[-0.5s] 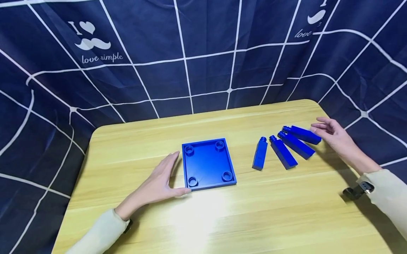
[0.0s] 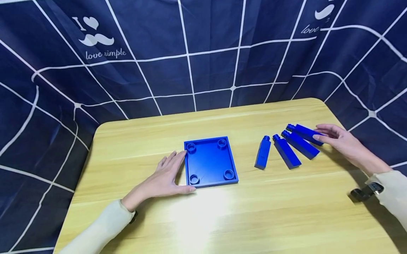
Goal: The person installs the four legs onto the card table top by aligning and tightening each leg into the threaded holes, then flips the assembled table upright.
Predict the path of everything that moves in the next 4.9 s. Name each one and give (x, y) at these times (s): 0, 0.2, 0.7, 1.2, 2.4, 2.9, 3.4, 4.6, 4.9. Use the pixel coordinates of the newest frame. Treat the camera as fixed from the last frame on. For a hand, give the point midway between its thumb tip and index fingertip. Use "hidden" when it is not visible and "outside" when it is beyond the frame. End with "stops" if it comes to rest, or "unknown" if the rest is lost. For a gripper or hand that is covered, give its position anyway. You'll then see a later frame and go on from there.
blue plastic table leg: (307, 134) (308, 133) (307, 132) (313, 129) hidden hidden hidden (230, 130) (219, 129)

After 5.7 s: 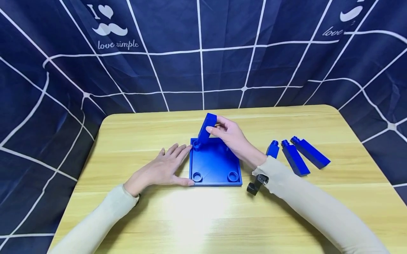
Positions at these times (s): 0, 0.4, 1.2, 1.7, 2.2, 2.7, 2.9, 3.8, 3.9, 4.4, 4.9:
blue plastic table leg: (207, 129) (203, 131) (196, 135) stops
right hand: (213, 124) (209, 125) (202, 132) (201, 132) (201, 132) (202, 135) stops

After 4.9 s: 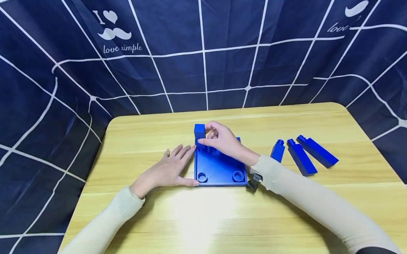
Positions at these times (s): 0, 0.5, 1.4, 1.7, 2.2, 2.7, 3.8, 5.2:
right hand: (207, 136) (205, 138) (206, 138) (206, 139) (207, 138) (207, 137) (212, 139) (255, 130)

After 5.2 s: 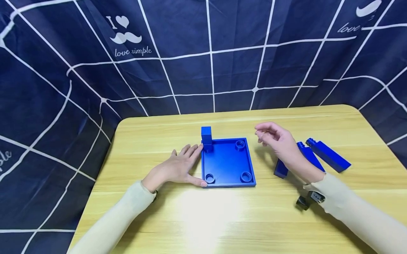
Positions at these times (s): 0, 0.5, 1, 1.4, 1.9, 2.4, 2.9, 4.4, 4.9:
right hand: (263, 131) (292, 133) (316, 134) (332, 139) (343, 150) (339, 158) (341, 162) unknown

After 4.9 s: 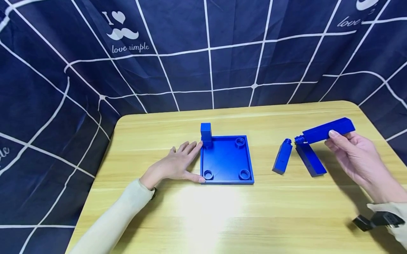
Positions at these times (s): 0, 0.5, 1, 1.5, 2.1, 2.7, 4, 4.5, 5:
blue plastic table leg: hidden (309, 126) (288, 124) (270, 124) (256, 127) (249, 129) (242, 132) stops

